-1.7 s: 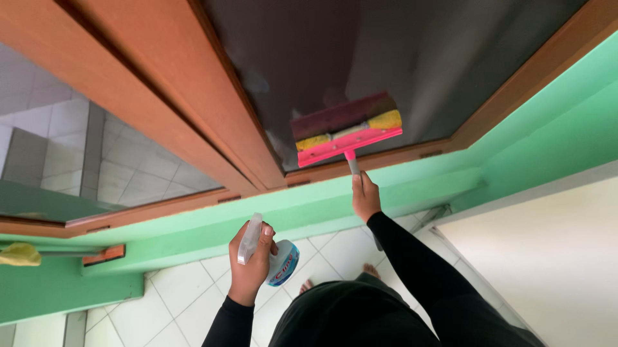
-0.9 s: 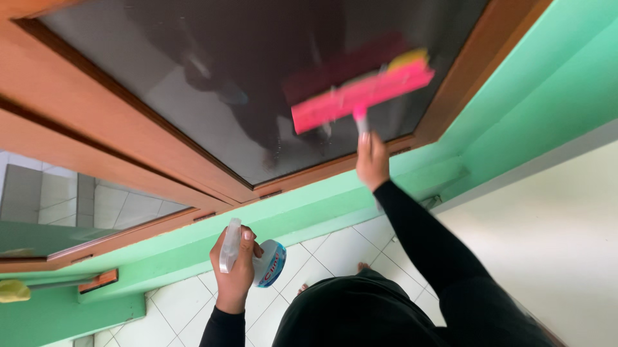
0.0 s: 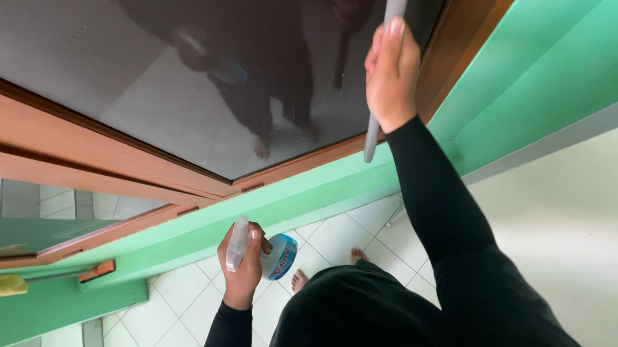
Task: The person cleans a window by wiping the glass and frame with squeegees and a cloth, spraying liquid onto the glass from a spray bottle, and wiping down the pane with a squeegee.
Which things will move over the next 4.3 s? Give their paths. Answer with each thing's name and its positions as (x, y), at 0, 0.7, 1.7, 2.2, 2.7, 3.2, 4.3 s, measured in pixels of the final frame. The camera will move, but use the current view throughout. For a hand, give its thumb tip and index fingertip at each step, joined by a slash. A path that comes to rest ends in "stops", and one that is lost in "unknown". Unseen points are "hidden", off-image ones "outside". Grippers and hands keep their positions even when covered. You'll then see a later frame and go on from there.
pink squeegee with grey handle and yellow cloth: (395, 10) (323, 99) (391, 137) (387, 144) (410, 109) (383, 127) (207, 79)
clear spray bottle with blue label: (265, 253) (251, 278) (271, 270) (285, 269) (249, 275) (246, 272) (191, 295)
left hand: (257, 229)/(262, 238) (245, 255)/(250, 263) (267, 247)/(271, 256) (280, 248)/(282, 256) (244, 259)/(245, 264) (245, 262)/(244, 267) (181, 285)/(190, 287)
right hand: (398, 33)/(379, 56) (331, 116)/(334, 108) (403, 151)/(414, 147) (385, 165)/(372, 179) (415, 115)/(386, 124) (381, 137)/(355, 142) (213, 99)/(217, 122)

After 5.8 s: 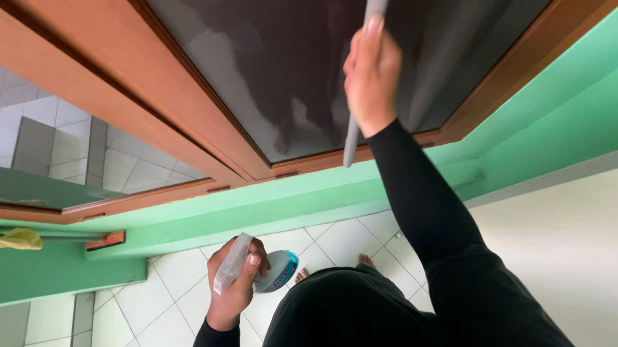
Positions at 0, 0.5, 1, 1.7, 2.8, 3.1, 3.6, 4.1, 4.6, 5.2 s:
pink squeegee with grey handle and yellow cloth: (375, 12) (409, 50) (409, 122) (407, 138) outside (523, 2) (330, 14) (316, 140) (331, 162) (405, 138)
clear spray bottle with blue label: (261, 269) (289, 245) (299, 236) (312, 235) (262, 249) (242, 251) (244, 251) (251, 248) (291, 229) (319, 211)
left hand: (258, 254)/(260, 258) (291, 228)/(290, 236) (299, 216)/(298, 226) (312, 217)/(310, 226) (258, 230)/(261, 238) (238, 233)/(242, 241) (240, 230)/(243, 239) (247, 229)/(250, 238) (295, 217)/(292, 225) (325, 200)/(320, 208)
right hand: (376, 45)/(359, 74) (407, 80)/(390, 101) (406, 138)/(397, 147) (407, 153)/(400, 163) (523, 25)/(478, 50) (529, 27)/(482, 54) (327, 39)/(310, 70) (314, 144)/(311, 142) (333, 172)/(334, 179) (404, 149)/(397, 159)

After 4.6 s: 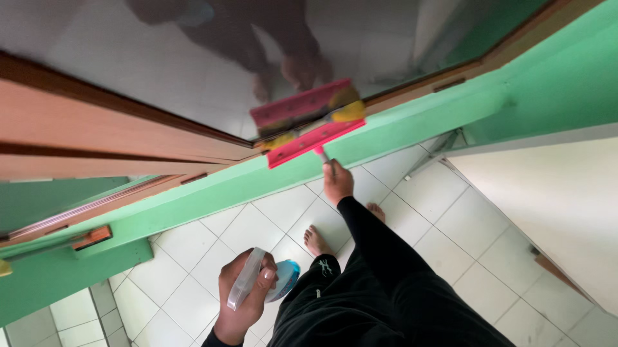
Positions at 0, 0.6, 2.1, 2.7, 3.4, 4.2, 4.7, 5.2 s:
pink squeegee with grey handle and yellow cloth: (320, 151) (407, 122) (367, 138) (341, 39) (233, 12) (235, 2) (218, 99) (381, 19)
clear spray bottle with blue label: (269, 280) (300, 262) (249, 321) (236, 328) (170, 330) (174, 328) (160, 316) (225, 291)
left hand: (273, 265)/(272, 270) (306, 250)/(302, 252) (242, 299)/(249, 300) (229, 310)/(235, 309) (156, 311)/(173, 304) (164, 306)/(180, 303) (144, 294)/(164, 284) (211, 259)/(225, 255)
right hand: (323, 165)/(326, 170) (406, 139)/(399, 148) (370, 159)/(368, 166) (338, 88)/(326, 109) (244, 70)/(250, 105) (244, 53)/(249, 94) (255, 126)/(312, 128) (431, 47)/(500, 54)

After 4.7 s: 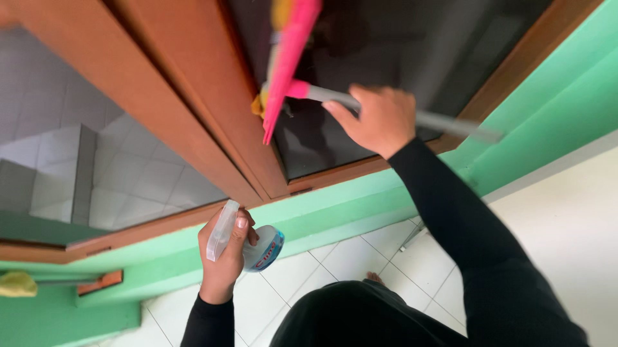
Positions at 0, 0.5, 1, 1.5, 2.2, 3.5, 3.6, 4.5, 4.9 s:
pink squeegee with grey handle and yellow cloth: (307, 92) (398, 51) (494, 25) (571, 24) (523, 19) (483, 59) (489, 60) (290, 144) (429, 116)
clear spray bottle with blue label: (249, 243) (299, 222) (342, 208) (340, 222) (289, 273) (367, 185) (373, 185) (305, 232) (339, 222)
left hand: (245, 218)/(250, 223) (296, 191)/(297, 200) (341, 180)/(339, 191) (337, 194)/(334, 201) (282, 277)/(282, 280) (379, 148)/(375, 165) (390, 150)/(384, 163) (321, 208)/(318, 220) (353, 200)/(344, 214)
right hand: (328, 106)/(359, 111) (425, 62)/(462, 69) (521, 44)/(553, 59) (580, 65)/(543, 98) (529, 21)/(497, 18) (491, 56)/(470, 57) (497, 60)/(473, 62) (285, 160)/(259, 160) (422, 121)/(401, 121)

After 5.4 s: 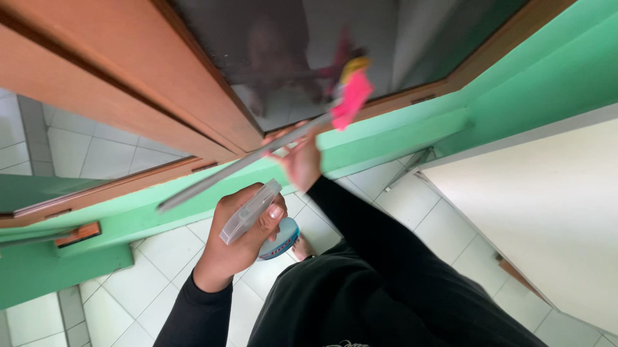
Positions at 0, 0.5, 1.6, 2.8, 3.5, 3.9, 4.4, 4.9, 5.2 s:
pink squeegee with grey handle and yellow cloth: (324, 120) (327, 122) (252, 117) (306, 118) outside (342, 136) (411, 22) (369, 122) (404, 107)
clear spray bottle with blue label: (267, 228) (268, 226) (191, 262) (216, 248) (229, 236) (241, 239) (255, 229) (267, 228) (269, 223)
left hand: (282, 208)/(282, 216) (277, 204)/(277, 215) (193, 238)/(209, 242) (218, 225)/(228, 231) (229, 210)/(238, 216) (242, 212)/(249, 220) (257, 203)/(262, 213) (268, 201)/(272, 211) (271, 198)/(274, 206)
right hand: (308, 124)/(296, 130) (320, 126)/(303, 132) outside/(235, 3) (308, 139)/(307, 141) (356, 18)/(342, 36) (344, 156)/(344, 163) (432, 0)/(407, 25) (370, 140)/(366, 151) outside/(416, 25)

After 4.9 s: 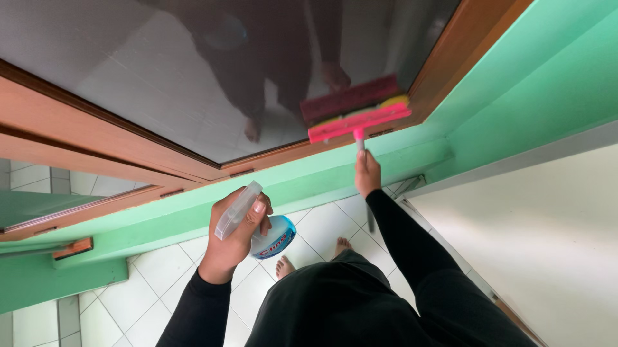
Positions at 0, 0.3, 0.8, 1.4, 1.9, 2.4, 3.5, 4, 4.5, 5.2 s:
pink squeegee with grey handle and yellow cloth: (359, 135) (387, 117) (363, 135) (311, 144) (289, 147) (375, 129) (358, 140) (298, 188) (123, 270) outside
clear spray bottle with blue label: (262, 227) (263, 222) (253, 233) (226, 260) (208, 282) (242, 256) (249, 250) (156, 318) outside outside
left hand: (262, 201)/(266, 212) (266, 197)/(268, 208) (254, 206)/(259, 217) (224, 234)/(232, 243) (202, 256)/(212, 265) (240, 228)/(247, 239) (243, 224)/(251, 236) (150, 295)/(170, 294) outside outside/(55, 343)
right hand: (361, 151)/(357, 162) (417, 17)/(395, 45) (364, 150)/(359, 159) (320, 153)/(330, 152) (299, 154)/(311, 150) (379, 143)/(375, 159) (358, 151)/(354, 158) (304, 197)/(305, 199) (150, 284)/(145, 278) (16, 338)/(1, 345)

